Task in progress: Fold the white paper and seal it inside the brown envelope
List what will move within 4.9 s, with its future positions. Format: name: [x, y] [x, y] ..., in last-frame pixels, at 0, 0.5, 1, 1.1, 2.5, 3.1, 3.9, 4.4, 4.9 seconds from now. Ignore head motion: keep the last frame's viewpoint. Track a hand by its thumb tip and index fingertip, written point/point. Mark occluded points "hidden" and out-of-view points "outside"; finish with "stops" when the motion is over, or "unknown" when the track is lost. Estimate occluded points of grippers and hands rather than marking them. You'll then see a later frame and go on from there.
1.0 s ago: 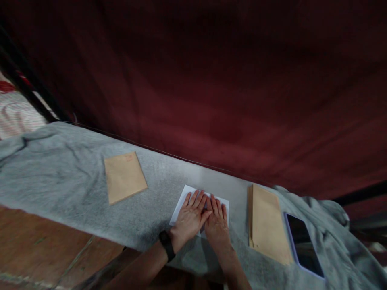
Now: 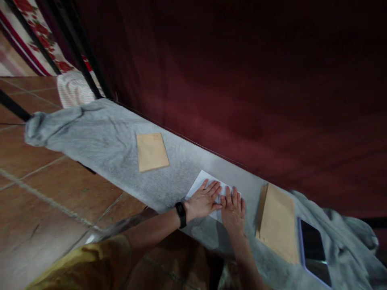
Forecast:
left hand: [222, 207]/[222, 190] [220, 204]/[222, 190] [213, 193]/[214, 181] [213, 193]/[211, 179] [215, 200]/[221, 189] [214, 198]/[220, 187] [217, 222]/[219, 203] [216, 222]/[219, 213] [211, 212]/[218, 206]

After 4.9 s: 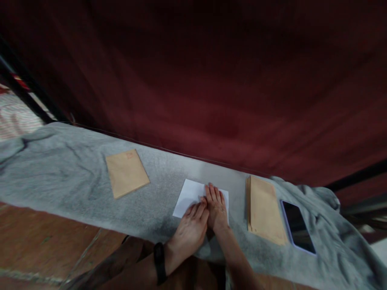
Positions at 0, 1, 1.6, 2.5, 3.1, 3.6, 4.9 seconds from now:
white paper: [202, 203] [203, 204] [204, 205] [201, 203] [209, 179] [204, 190] [202, 191]
left hand: [202, 222]/[208, 213] [206, 205]/[208, 192] [208, 206]/[207, 193] unknown
right hand: [206, 200]/[206, 188] [211, 201]/[210, 190] [218, 202]/[222, 191] [207, 204]/[210, 192] [226, 196]/[230, 179] [213, 205]/[207, 199] [215, 202]/[216, 204]

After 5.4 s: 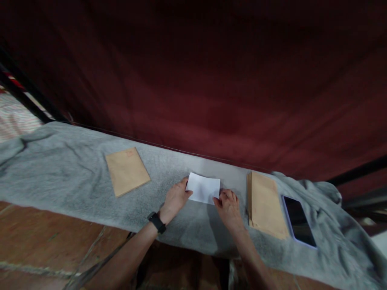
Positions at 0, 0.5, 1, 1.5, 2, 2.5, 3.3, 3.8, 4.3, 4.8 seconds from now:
left hand: [190, 193]/[189, 183] [192, 193]/[195, 182] [205, 209]/[210, 193] [199, 203]/[197, 188] [194, 194]/[189, 182] [205, 196]/[209, 181] [198, 191]/[196, 177] stops
right hand: [216, 199]/[218, 201] [217, 197]/[218, 187] [200, 198]/[204, 185] [205, 204]/[210, 190] [210, 203]/[215, 190] [202, 188]/[205, 179] [208, 194]/[213, 182] [212, 196]/[217, 185] [208, 195]/[213, 182] [203, 198]/[205, 186]

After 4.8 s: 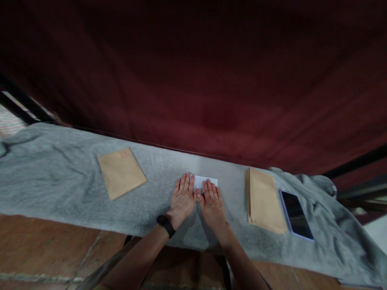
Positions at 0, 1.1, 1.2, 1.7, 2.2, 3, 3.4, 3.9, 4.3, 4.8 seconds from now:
white paper: [201, 189] [200, 189] [201, 188] [201, 188] [201, 189] [198, 189] [200, 188] [200, 188] [200, 188] [213, 179]
left hand: [196, 190]/[193, 178] [192, 188]/[187, 176] [194, 189]/[190, 176] [202, 196]/[197, 182] [197, 191]/[191, 178] [194, 199]/[194, 184] [205, 204]/[205, 191] [208, 206]/[207, 190] [203, 202]/[210, 198] [207, 187]/[209, 187]
right hand: [201, 197]/[203, 185] [210, 199]/[215, 186] [210, 199]/[215, 186] [211, 199]/[215, 186] [212, 197]/[215, 185] [209, 192]/[212, 181] [219, 189]/[218, 183] [217, 190]/[213, 190] [219, 189]/[216, 195] [222, 184]/[218, 185]

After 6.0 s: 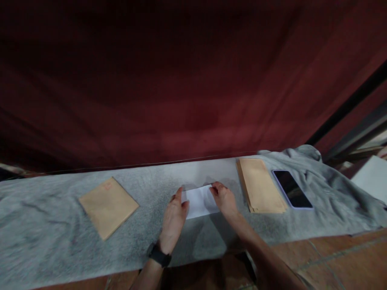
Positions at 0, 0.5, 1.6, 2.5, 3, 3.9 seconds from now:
left hand: [183, 202]/[180, 189] [205, 213]/[207, 196] [193, 206]/[183, 192] [218, 205]/[216, 193] [215, 201]/[215, 189] [219, 221]/[218, 203]
right hand: [212, 189]/[211, 190] [205, 192]/[201, 188] [214, 202]/[211, 190] [220, 206]/[213, 202] [220, 213]/[215, 212] [214, 199]/[209, 191]

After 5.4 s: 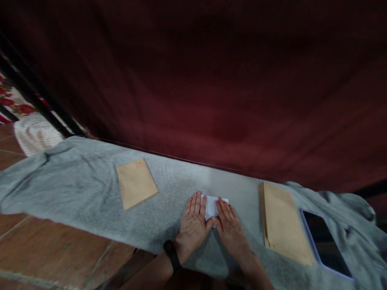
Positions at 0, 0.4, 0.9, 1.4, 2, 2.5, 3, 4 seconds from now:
left hand: [210, 218]/[205, 199] [211, 215]/[203, 198] [228, 252]/[230, 225] [234, 264]/[233, 232] [239, 265]/[234, 232] [236, 259]/[236, 231] [216, 224]/[220, 206] [208, 211]/[205, 196]
right hand: [216, 220]/[218, 203] [220, 222]/[222, 205] [231, 216]/[223, 206] [230, 212]/[226, 200] [230, 205]/[231, 194] [233, 199]/[234, 190] [221, 216]/[217, 203] [219, 221]/[225, 204]

